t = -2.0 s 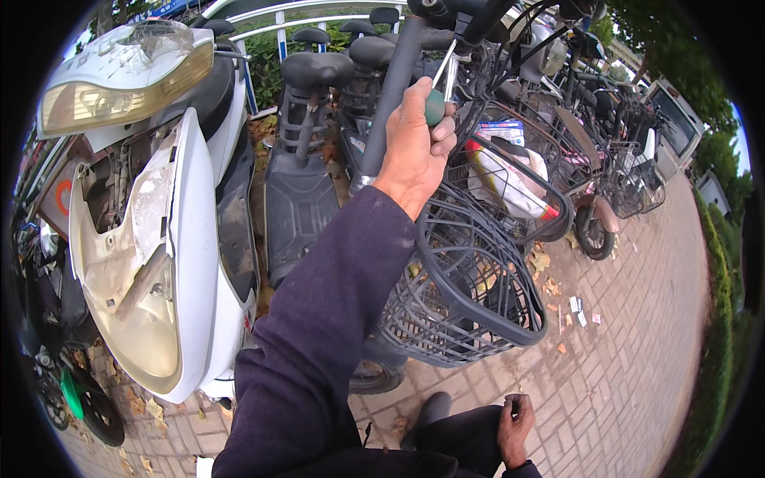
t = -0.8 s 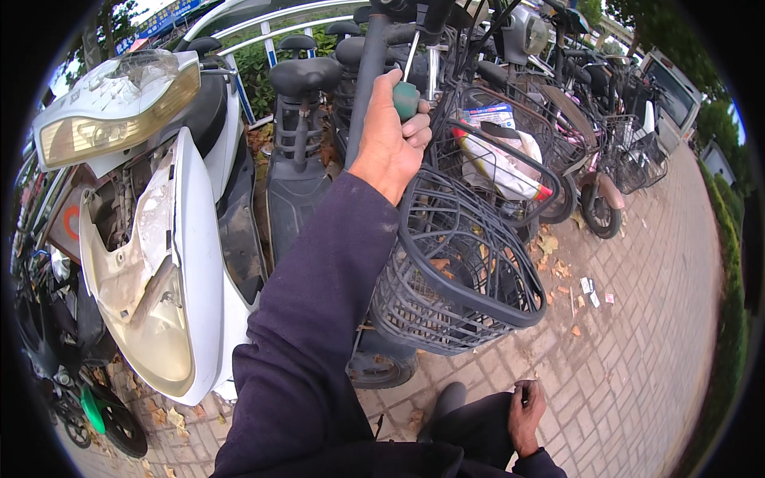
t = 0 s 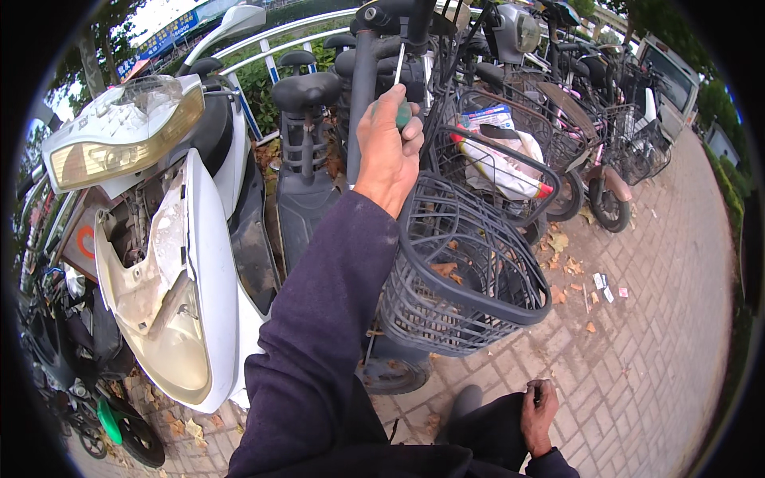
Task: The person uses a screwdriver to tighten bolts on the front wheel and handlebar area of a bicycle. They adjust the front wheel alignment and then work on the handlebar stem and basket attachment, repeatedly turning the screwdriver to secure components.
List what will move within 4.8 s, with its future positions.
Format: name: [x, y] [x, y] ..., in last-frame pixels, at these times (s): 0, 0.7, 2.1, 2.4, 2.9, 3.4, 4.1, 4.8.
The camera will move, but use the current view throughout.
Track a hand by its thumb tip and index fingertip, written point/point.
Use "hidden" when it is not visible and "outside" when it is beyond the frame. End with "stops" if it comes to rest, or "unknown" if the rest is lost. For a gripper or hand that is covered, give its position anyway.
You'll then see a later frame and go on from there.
left hand: [396, 87]/[401, 97] [385, 81]/[398, 99] [375, 90]/[405, 108] [381, 83]/[399, 102] [377, 85]/[405, 106] [378, 93]/[408, 104] [379, 89]/[403, 103] [386, 86]/[402, 99]

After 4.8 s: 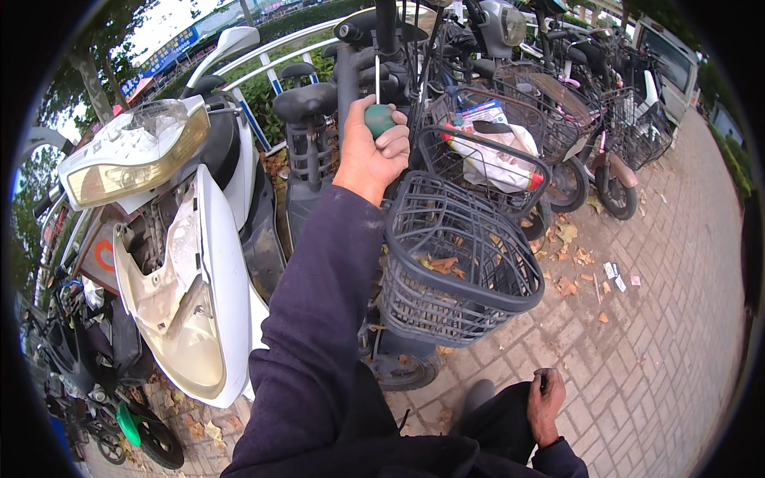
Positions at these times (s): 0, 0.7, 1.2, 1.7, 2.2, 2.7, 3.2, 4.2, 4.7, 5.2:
left hand: [369, 95]/[386, 106] [360, 103]/[386, 112] [368, 91]/[380, 106] [356, 93]/[380, 108] [356, 103]/[389, 114] [374, 94]/[386, 107] [353, 92]/[373, 108] [377, 95]/[381, 107] [352, 92]/[381, 109] [357, 97]/[385, 111]

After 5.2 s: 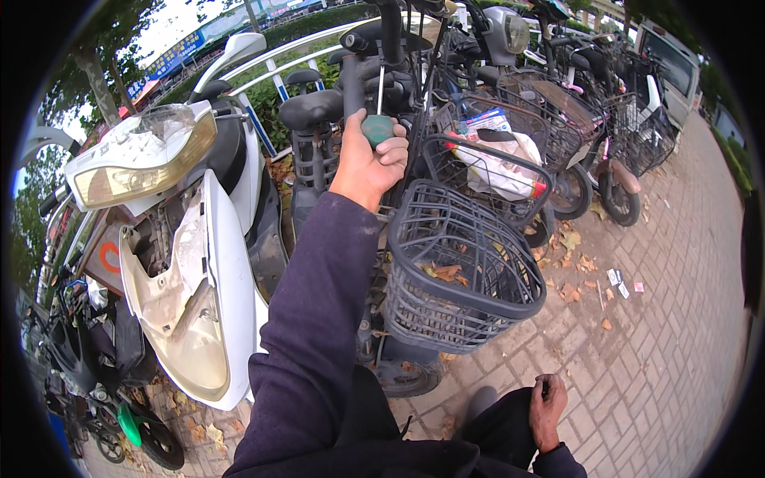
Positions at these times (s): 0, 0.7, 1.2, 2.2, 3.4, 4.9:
left hand: [363, 106]/[390, 120] [368, 109]/[394, 124] [359, 101]/[388, 120] [366, 112]/[396, 119] [375, 102]/[389, 116] [387, 104]/[392, 117]

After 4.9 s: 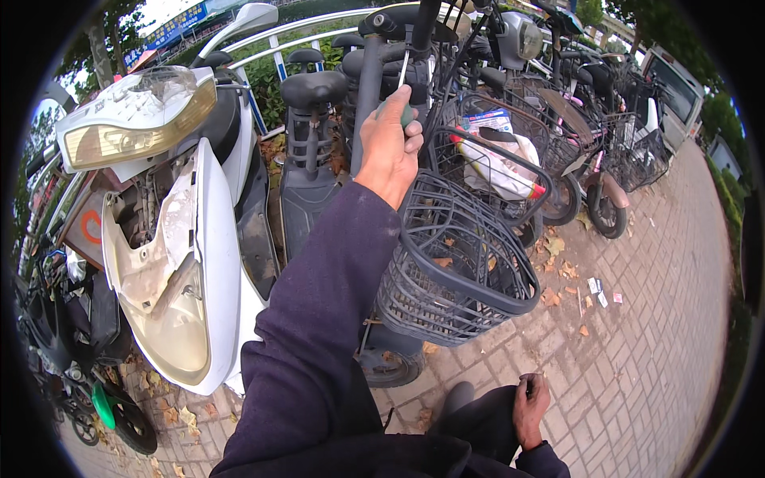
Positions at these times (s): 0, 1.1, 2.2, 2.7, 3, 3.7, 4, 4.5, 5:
green-handled screwdriver: [406, 109] [385, 104] [398, 105] [411, 98] [413, 109] [383, 105] stops
left hand: [405, 89]/[406, 102] [377, 84]/[400, 109] [397, 81]/[397, 99] [404, 69]/[426, 95] [427, 82]/[416, 104] [404, 100]/[395, 106] stops
right hand: [525, 382]/[524, 382] [456, 351]/[464, 349] [418, 385]/[421, 373] [421, 383]/[425, 366] stops

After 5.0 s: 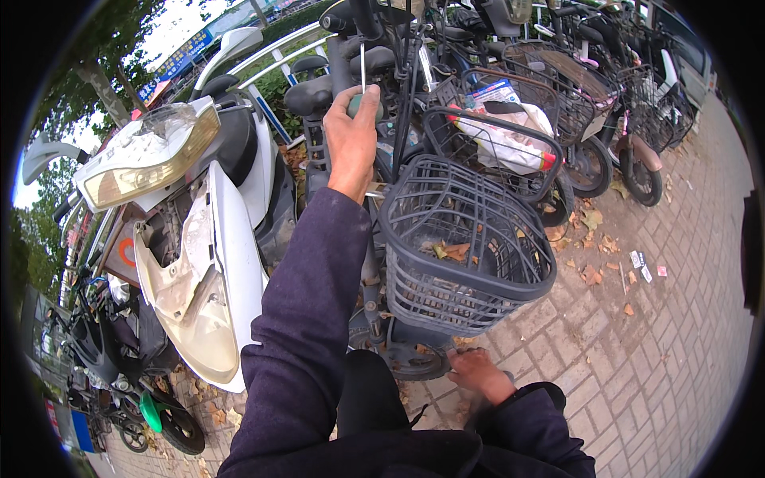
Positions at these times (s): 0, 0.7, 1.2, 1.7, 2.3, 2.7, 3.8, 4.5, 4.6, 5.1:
left hand: [375, 89]/[371, 94] [376, 89]/[375, 94] [375, 89]/[375, 94] [371, 84]/[372, 87] [327, 80]/[373, 99] [344, 86]/[363, 96] [329, 83]/[366, 101] [338, 81]/[372, 101] [332, 76]/[370, 101] [348, 81]/[383, 103]

